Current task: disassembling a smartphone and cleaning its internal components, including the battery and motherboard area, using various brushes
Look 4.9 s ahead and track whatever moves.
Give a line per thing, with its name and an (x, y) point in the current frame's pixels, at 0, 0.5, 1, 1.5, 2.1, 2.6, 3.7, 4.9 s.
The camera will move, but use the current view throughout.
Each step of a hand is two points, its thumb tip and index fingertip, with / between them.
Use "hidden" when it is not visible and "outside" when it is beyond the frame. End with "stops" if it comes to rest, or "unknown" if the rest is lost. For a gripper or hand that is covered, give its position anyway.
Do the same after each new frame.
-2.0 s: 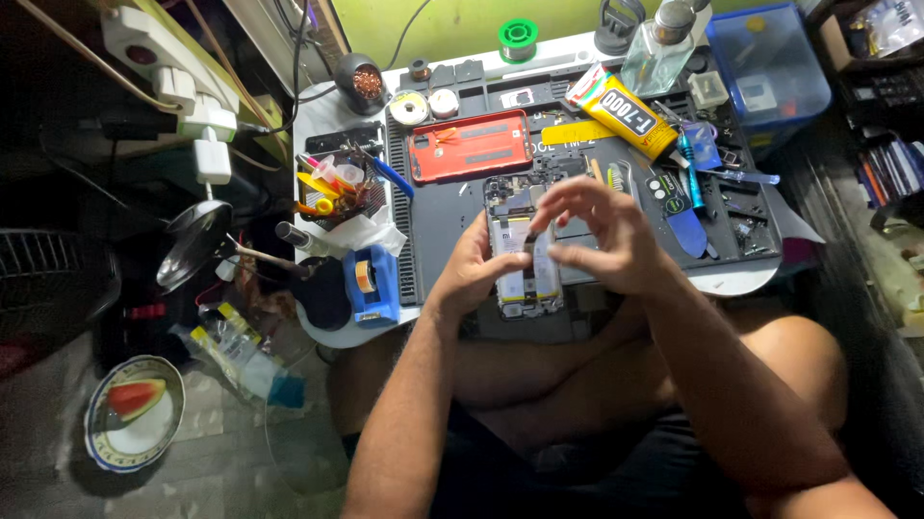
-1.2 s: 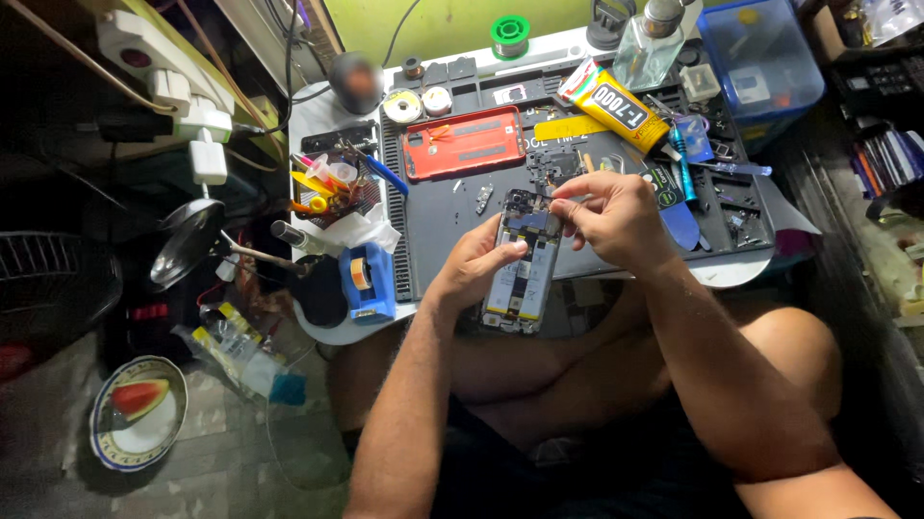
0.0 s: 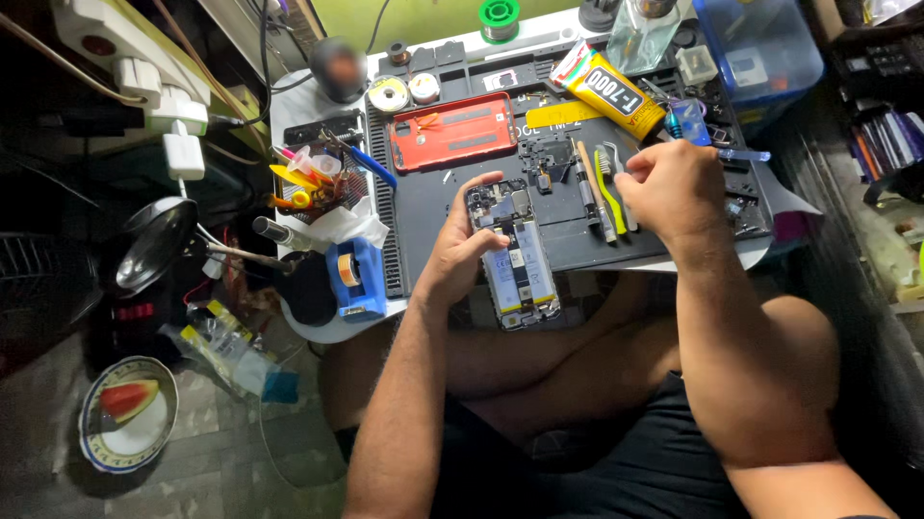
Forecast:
curved metal tweezers: (619, 176) (619, 163) (553, 195) (554, 197) (556, 201) (553, 205) (557, 203) (618, 160)
left hand: (507, 244)/(497, 174) (492, 217)/(494, 179) (486, 214)/(483, 176) (487, 214)/(485, 177) (492, 215)/(490, 178) (492, 215)/(489, 178) (490, 214)/(488, 174) (513, 247)/(502, 183)
right hand: (624, 178)/(629, 166) (607, 166)/(604, 151) (548, 203)/(540, 190) (545, 204)/(538, 196) (551, 206)/(542, 197) (546, 214)/(541, 201) (549, 222)/(542, 208) (612, 166)/(619, 154)

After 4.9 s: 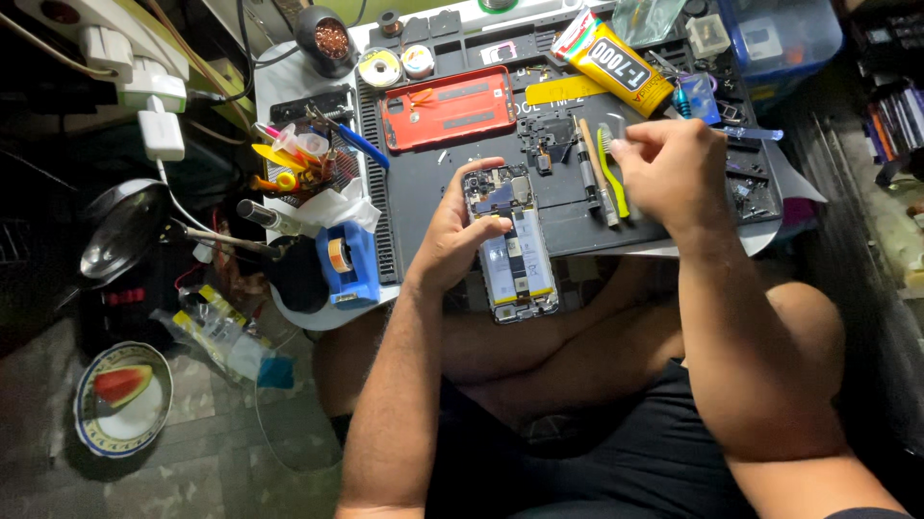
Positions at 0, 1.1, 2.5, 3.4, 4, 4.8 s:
opened smartphone: (511, 244) (518, 257) (525, 261) (522, 237) stops
phone motherboard: (498, 192) (515, 206) (521, 212) (583, 137) (589, 136) (547, 143)
curved metal tweezers: (624, 138) hidden hidden hidden hidden (654, 170)
left hand: (512, 230)/(501, 162) (529, 246)/(526, 174) (535, 251)/(533, 177) (503, 214)/(486, 150) stops
right hand: (618, 145)/(625, 131) (539, 191)/(536, 176) (542, 206)/(551, 185) (600, 134)/(601, 124) (590, 144)/(607, 133) (549, 168)/(550, 165)

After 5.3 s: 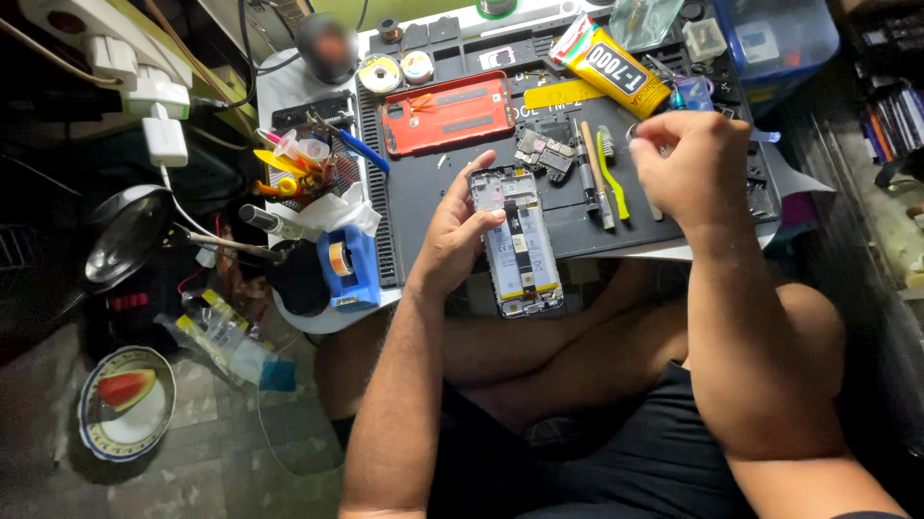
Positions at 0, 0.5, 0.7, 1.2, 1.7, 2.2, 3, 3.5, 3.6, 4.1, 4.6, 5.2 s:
yellow-green toothbrush: (611, 174) (611, 174) (611, 174) (611, 174) (611, 174) (611, 174) (617, 157) (593, 140) (596, 158) (558, 190) (557, 205) (555, 208)
left hand: (498, 215)/(489, 154) (501, 213)/(491, 152) (503, 214)/(491, 153) (510, 220)/(495, 154) (517, 222)/(501, 156) (514, 219)/(504, 154) (523, 225)/(500, 153) (506, 210)/(494, 149) (515, 217)/(498, 150) (528, 250)/(505, 155) stops
right hand: (638, 140)/(635, 132) (636, 162)/(637, 153) (636, 163)/(642, 150) (632, 160)/(637, 149) (645, 160)/(651, 143) (637, 167)/(644, 151) (620, 175)/(621, 158) (615, 147)/(599, 137) (605, 158)/(586, 151) (540, 186)/(537, 185) (535, 209)/(532, 208) (537, 202)/(529, 206)

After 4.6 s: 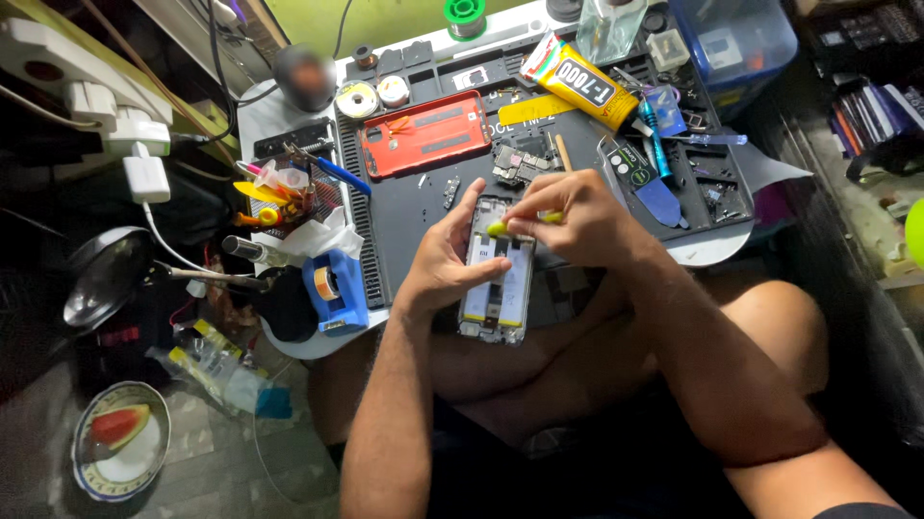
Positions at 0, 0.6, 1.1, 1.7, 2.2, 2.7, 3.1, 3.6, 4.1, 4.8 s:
opened smartphone: (498, 270) (498, 271) (501, 268) (501, 269) (503, 261) (503, 244) (467, 228) stops
yellow-green toothbrush: (533, 221) (531, 223) (537, 214) (551, 206) (553, 180) (571, 166) (565, 151) (559, 157) (557, 158) (552, 162)
left hand: (507, 265)/(480, 177) (510, 271)/(482, 178) (513, 268)/(485, 176) (513, 265)/(485, 176) (495, 235)/(466, 178) (520, 271)/(511, 205) (437, 207)/(496, 190) (434, 215)/(471, 190) (414, 213)/(491, 200) (424, 215)/(472, 163)
right hand: (508, 227)/(506, 226) (510, 220)/(503, 224) (515, 209)/(508, 213) (532, 207)/(527, 204) (537, 209)/(524, 199) (523, 175)/(519, 173) (538, 170)/(535, 158) (536, 175)/(532, 166) (535, 177)/(528, 165) (528, 182)/(524, 172)

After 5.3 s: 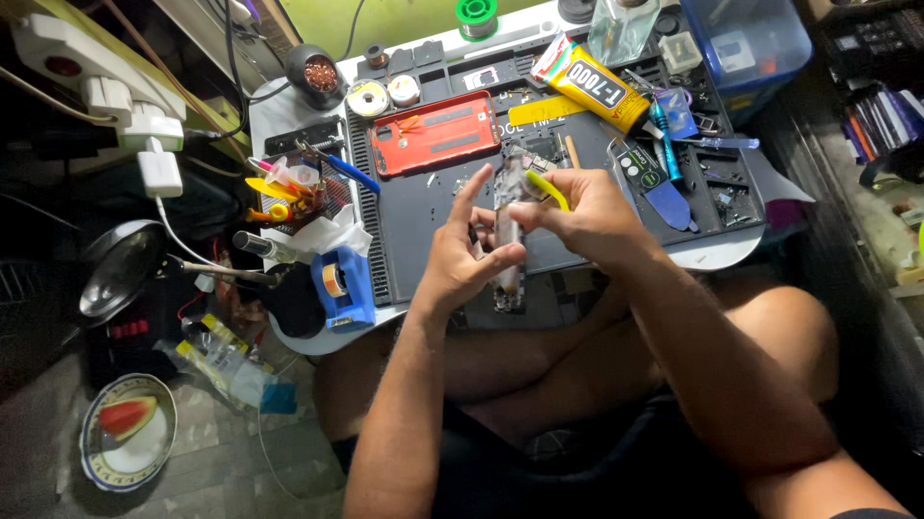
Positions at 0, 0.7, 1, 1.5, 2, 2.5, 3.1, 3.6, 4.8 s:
opened smartphone: (508, 238) (511, 250) (508, 254) (509, 254) (509, 258) (509, 257) (510, 259) (517, 260) (521, 258)
yellow-green toothbrush: (553, 192) (562, 167) (563, 172) (550, 190) (535, 204) (548, 216) (540, 209) (549, 210) (552, 196)
left hand: (513, 250)/(475, 170) (504, 245)/(500, 190) (514, 256)/(509, 193) (512, 245)/(510, 190) (497, 244)/(506, 188) (516, 270)/(507, 185) (519, 301)/(487, 169) (532, 305)/(494, 172) (538, 301)/(494, 173)
right hand: (503, 208)/(510, 198) (541, 167)/(538, 150) (544, 178)/(540, 146) (512, 213)/(521, 198) (500, 244)/(513, 219) (506, 248)/(508, 229) (523, 207)/(510, 200) (536, 209)/(520, 205) (536, 195)/(523, 188)

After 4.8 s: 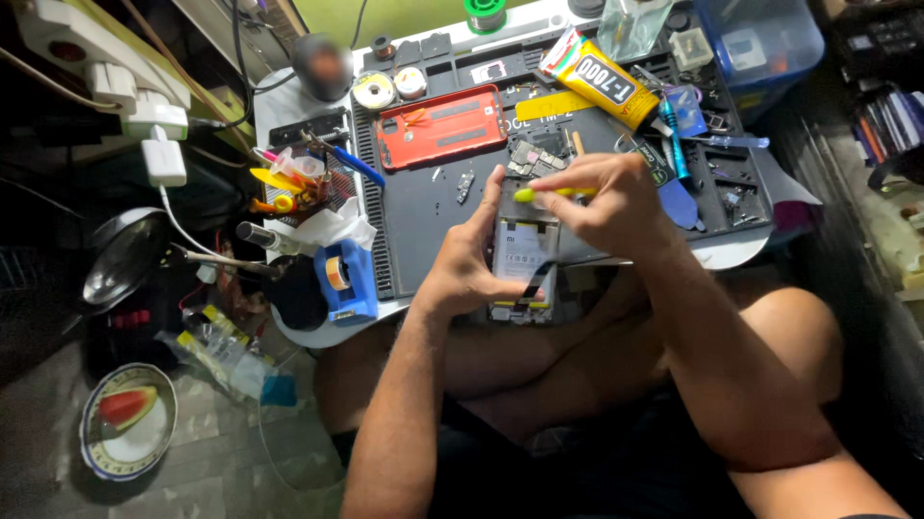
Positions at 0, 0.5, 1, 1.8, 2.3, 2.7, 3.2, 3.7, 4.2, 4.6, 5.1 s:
opened smartphone: (525, 254) (527, 251) (526, 251) (525, 251) (525, 251) (526, 249) (525, 249) (524, 249) (525, 249) (523, 243) (510, 241)
yellow-green toothbrush: (559, 192) (557, 200) (566, 196) (549, 202) (566, 201) (565, 189) (567, 185) (548, 201) (550, 204) (586, 159) (566, 169)
left hand: (542, 297)/(500, 168) (541, 292)/(500, 167) (543, 292)/(501, 165) (539, 289)/(497, 167) (543, 292)/(503, 166) (541, 288)/(500, 170) (539, 287)/(498, 170) (539, 288)/(498, 172) (539, 287)/(497, 169) (538, 286)/(491, 166) (521, 246)/(542, 230)
right hand: (542, 190)/(529, 183) (540, 201)/(524, 195) (553, 199)/(537, 192) (532, 205)/(518, 197) (551, 205)/(536, 194) (552, 188)/(538, 178) (547, 185)/(534, 174) (529, 202)/(518, 192) (532, 205)/(519, 198) (557, 165)/(562, 138) (544, 183)/(543, 181)

